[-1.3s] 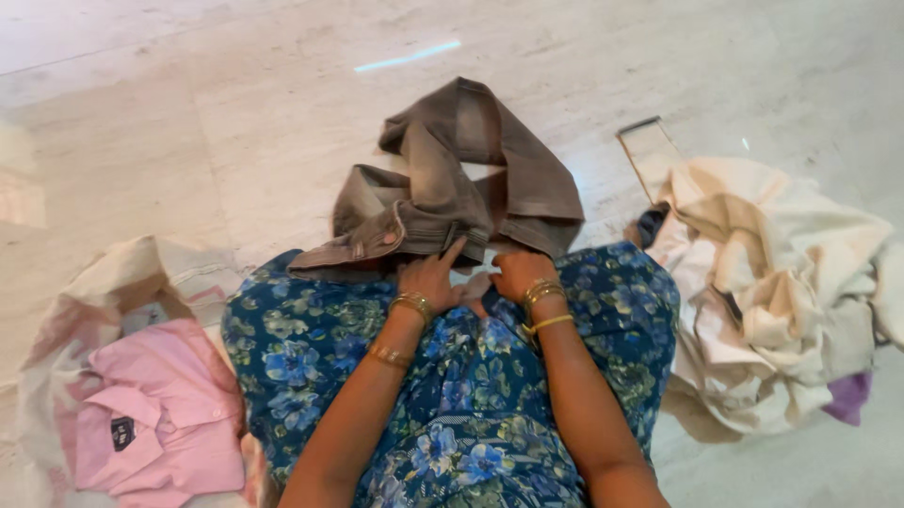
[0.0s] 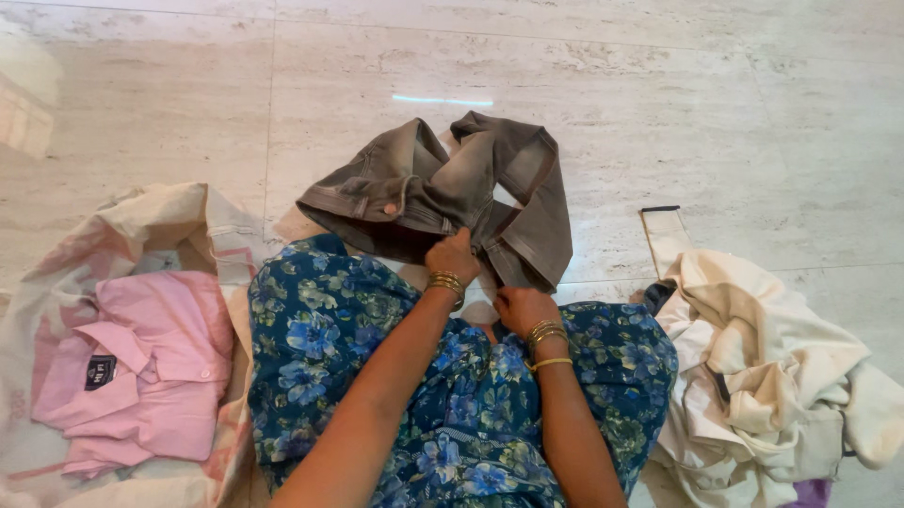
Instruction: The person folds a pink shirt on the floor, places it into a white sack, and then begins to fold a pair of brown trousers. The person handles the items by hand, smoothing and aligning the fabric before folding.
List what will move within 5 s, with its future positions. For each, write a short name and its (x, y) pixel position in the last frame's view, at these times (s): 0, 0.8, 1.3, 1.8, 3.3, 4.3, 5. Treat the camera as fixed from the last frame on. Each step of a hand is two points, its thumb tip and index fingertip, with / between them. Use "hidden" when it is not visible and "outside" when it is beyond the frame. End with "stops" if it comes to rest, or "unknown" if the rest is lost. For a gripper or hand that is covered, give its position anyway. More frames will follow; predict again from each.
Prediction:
brown trousers: (455, 186) (405, 173) (467, 181) (532, 200) (426, 192) (409, 157) (440, 198)
left hand: (474, 255)/(463, 239) (269, 150)/(252, 155) (185, 150)/(206, 148) (290, 108)/(297, 132) (328, 161)/(312, 126) (294, 196)/(285, 192) (283, 213)/(286, 197)
right hand: (495, 303)/(500, 295) (501, 254)/(510, 253) (791, 260)/(798, 272) (801, 204)/(793, 219) (644, 286)/(645, 278) (637, 221)/(642, 236) (753, 255)/(757, 257)

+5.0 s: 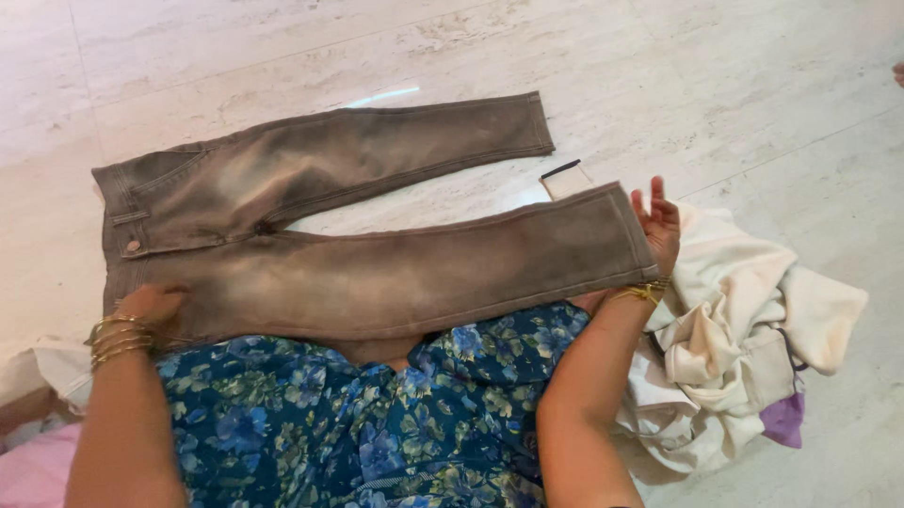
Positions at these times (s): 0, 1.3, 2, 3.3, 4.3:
brown trousers: (332, 254) (296, 237) (295, 240) (311, 246) (298, 250)
left hand: (187, 317)/(189, 298) (218, 302)/(162, 261) (222, 306)/(162, 265) (189, 323)/(156, 274) (187, 360)/(172, 316)
right hand: (656, 208)/(661, 208) (519, 162)/(534, 143) (526, 156)/(541, 159) (560, 152)/(560, 156) (445, 310)/(420, 261)

